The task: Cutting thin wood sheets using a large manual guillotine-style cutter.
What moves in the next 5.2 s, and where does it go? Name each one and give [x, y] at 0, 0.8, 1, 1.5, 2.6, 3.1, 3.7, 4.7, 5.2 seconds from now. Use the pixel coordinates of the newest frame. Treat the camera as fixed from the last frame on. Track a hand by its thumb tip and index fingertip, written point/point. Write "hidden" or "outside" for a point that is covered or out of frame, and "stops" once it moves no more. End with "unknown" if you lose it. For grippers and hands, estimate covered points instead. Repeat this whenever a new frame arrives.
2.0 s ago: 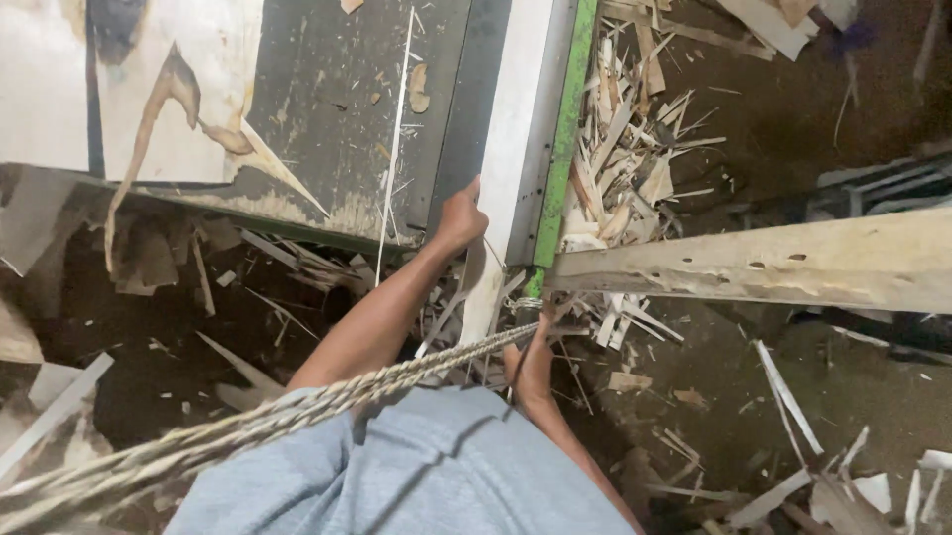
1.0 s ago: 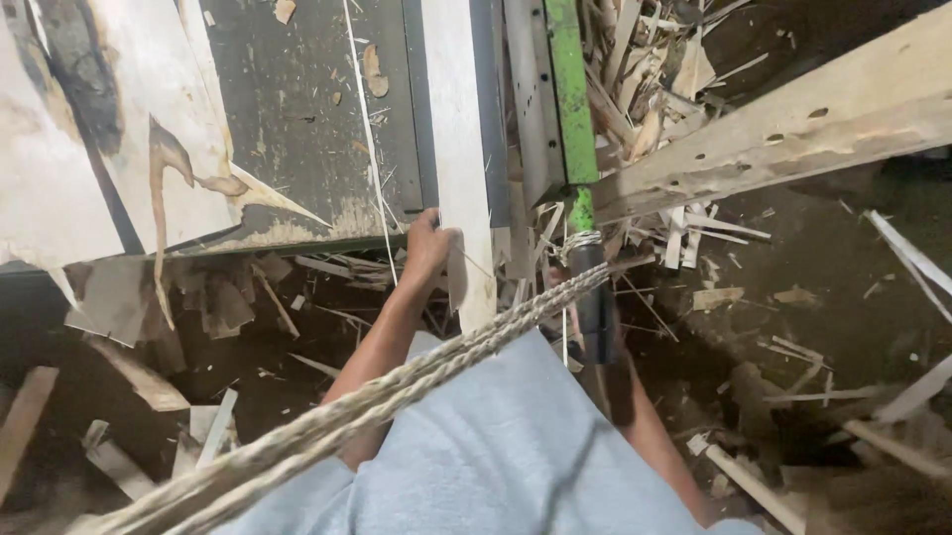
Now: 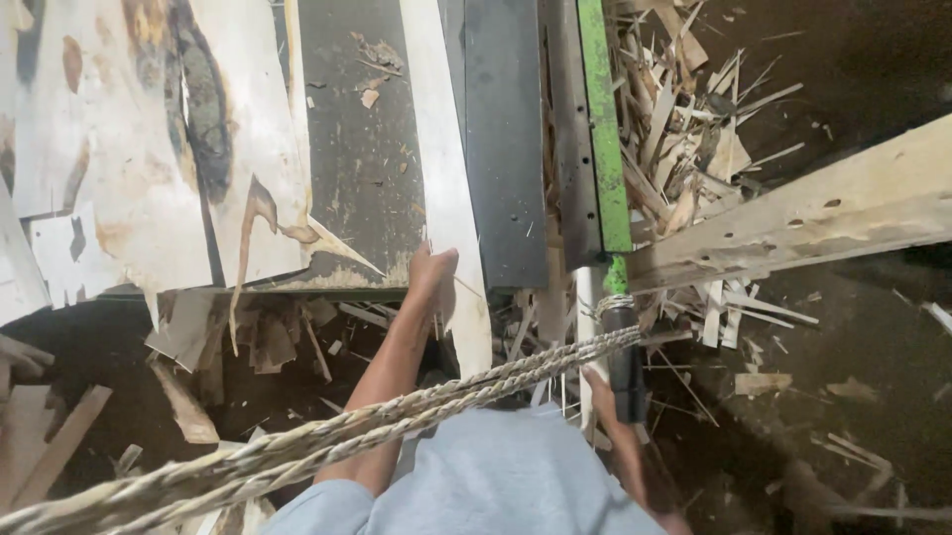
green guillotine blade arm with black handle: [604, 156] [604, 156] [604, 156] [604, 156] [604, 156] [589, 153] [581, 143] [576, 166] [575, 159]
long pale veneer strip: [442, 156] [333, 135] [283, 133] [406, 147] [503, 153] [510, 156] [519, 137] [523, 151] [523, 142]
narrow white veneer strip: [586, 312] [464, 39] [404, 75] stops
left hand: [452, 252]/[451, 245] [369, 265]/[365, 246] [345, 264]/[339, 246] [433, 244]/[423, 223] [502, 292]/[488, 252] [508, 273]/[496, 250] [512, 234]/[496, 191] [522, 213]/[504, 169] [518, 218]/[501, 178]
right hand: [586, 367]/[585, 364] [522, 174]/[539, 138] [548, 197]/[552, 163] [509, 341]/[504, 325] [527, 342]/[526, 325] [616, 343]/[610, 310] [579, 355]/[607, 299] [578, 334]/[603, 289] [571, 336]/[598, 297]

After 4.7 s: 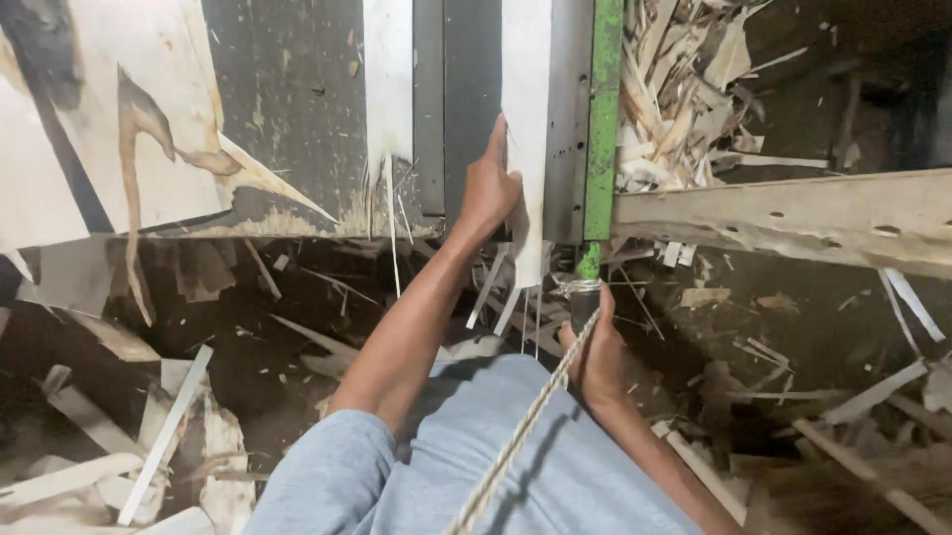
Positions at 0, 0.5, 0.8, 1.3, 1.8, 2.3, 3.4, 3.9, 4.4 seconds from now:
green guillotine blade arm with black handle: [599, 149] [597, 136] [618, 142] [593, 139] [601, 149] [600, 172] [630, 174] [591, 146] [610, 136]
long pale veneer strip: [525, 97] [526, 84] [535, 88] [487, 97] [482, 125] [478, 136] [202, 141] [209, 141] [204, 117]
left hand: [515, 176]/[499, 117] [510, 180]/[493, 126] [514, 178]/[500, 122] [469, 211]/[456, 160] [467, 220]/[474, 218] [463, 241]/[472, 202] [412, 154]/[409, 146] [433, 149]/[427, 142] [433, 136]/[430, 131]
right hand: [566, 328]/[600, 282] [558, 329]/[593, 288] [565, 337]/[600, 299] [551, 336]/[580, 309] [560, 362]/[569, 318] [484, 357]/[486, 349] [571, 397]/[620, 323] [560, 342]/[578, 315] [568, 346]/[587, 322]

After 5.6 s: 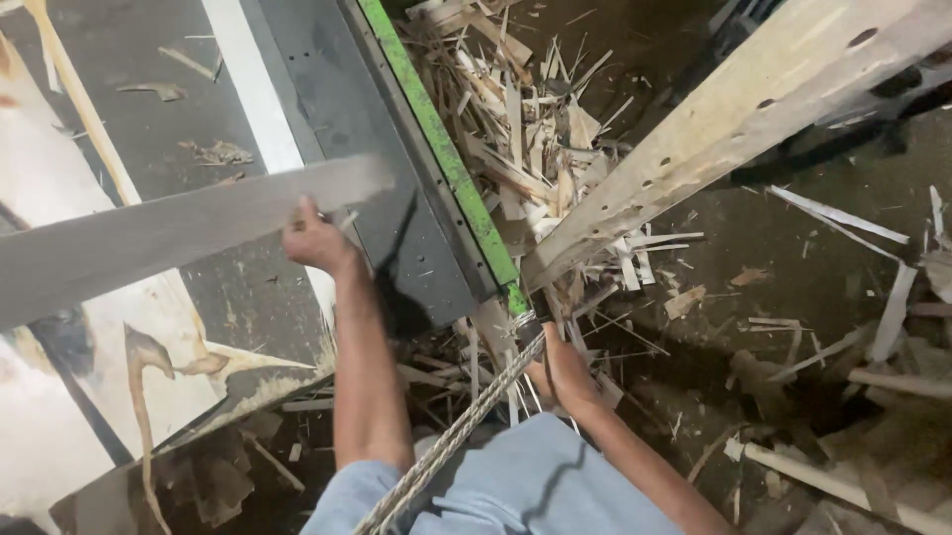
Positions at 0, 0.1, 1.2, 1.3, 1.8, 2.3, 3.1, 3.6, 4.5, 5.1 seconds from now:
green guillotine blade arm with black handle: [454, 171] [466, 163] [432, 167] [428, 165] [416, 180] [390, 174] [417, 214] [108, 321] stops
long pale veneer strip: [156, 238] [142, 218] [283, 261] [280, 269] [210, 359] [196, 272] [269, 298] [271, 311] [75, 359] [79, 390]
left hand: [308, 188]/[310, 190] [285, 180]/[286, 181] [305, 312]/[272, 290] [283, 319]/[273, 306] [190, 361]/[187, 348] [179, 258]/[184, 249] [253, 309]/[241, 301] [303, 383]/[300, 368] outside outside
right hand: [524, 358]/[544, 332] [529, 357]/[548, 331] [533, 351]/[550, 324] [534, 350]/[550, 322] [539, 350]/[557, 317] [557, 360]/[572, 317] [549, 355]/[556, 340] [478, 405]/[470, 380] [345, 487]/[337, 461] [332, 492]/[330, 463]

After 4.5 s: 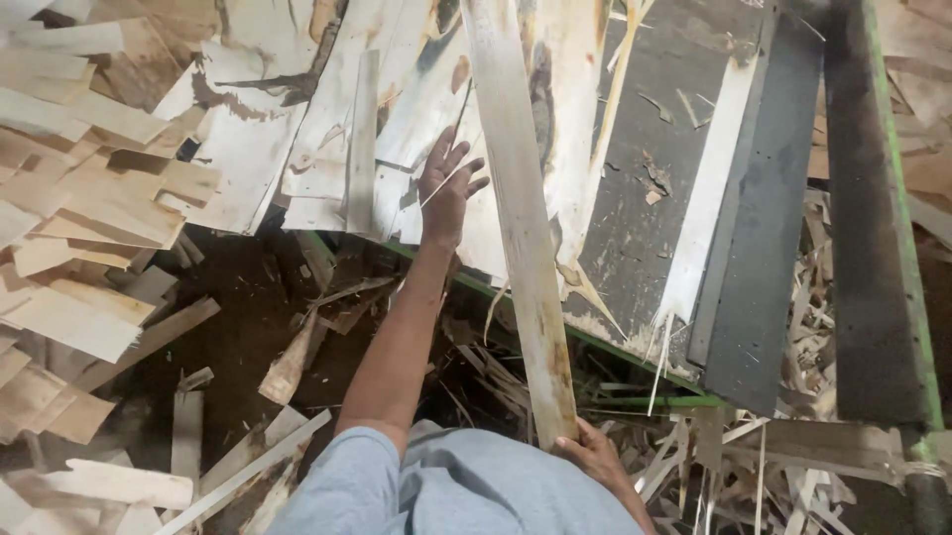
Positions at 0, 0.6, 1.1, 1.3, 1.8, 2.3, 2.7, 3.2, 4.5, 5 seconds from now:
green guillotine blade arm with black handle: [897, 238] [897, 238] [897, 238] [897, 238] [897, 238] [897, 238] [897, 238] [897, 238] outside outside
long pale veneer strip: [518, 201] [470, 213] [490, 210] [456, 184] [128, 152] hidden hidden hidden hidden hidden
narrow white veneer strip: [711, 186] [711, 186] [711, 186] [711, 186] [711, 186] [711, 186] [747, 199] [732, 198] [595, 248] [596, 242]
left hand: [463, 161]/[449, 128] [401, 153]/[394, 134] [278, 147]/[298, 156] [416, 241]/[428, 258] [178, 219]/[161, 221] [462, 338]/[460, 334] [520, 325]/[520, 319] [597, 331]/[588, 316] [717, 306]/[710, 303] [719, 301]/[708, 295]
right hand: [559, 438]/[556, 415] [538, 431]/[538, 411] [560, 427]/[556, 408] [540, 396]/[539, 380] [334, 260]/[326, 204] [633, 322]/[657, 305] [681, 319]/[715, 309] [708, 344]/[705, 324] outside [829, 533]/[852, 522]

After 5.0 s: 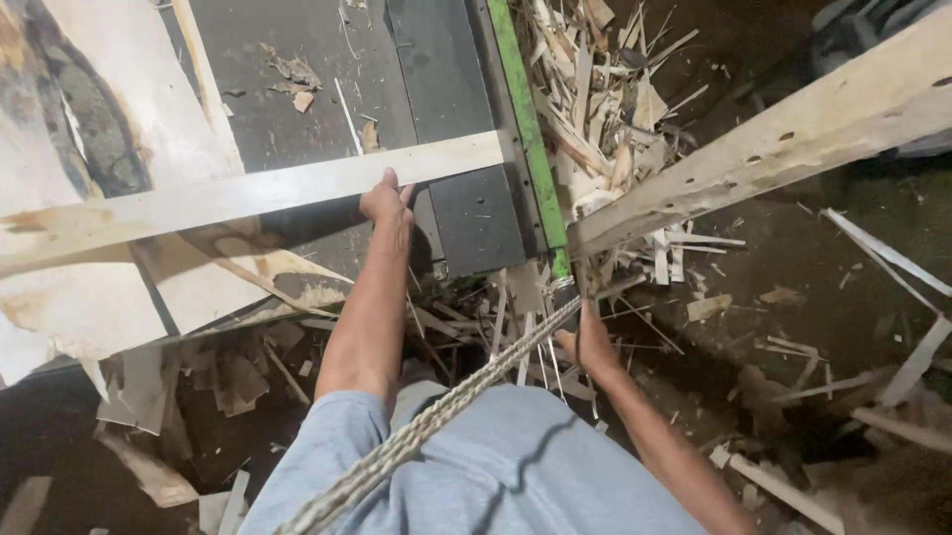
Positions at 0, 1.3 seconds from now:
narrow white veneer strip: [245, 196] [292, 178]
left hand: [388, 168]/[383, 165] [278, 183]/[254, 182]
right hand: [558, 328]/[576, 302] [585, 334]/[602, 294]

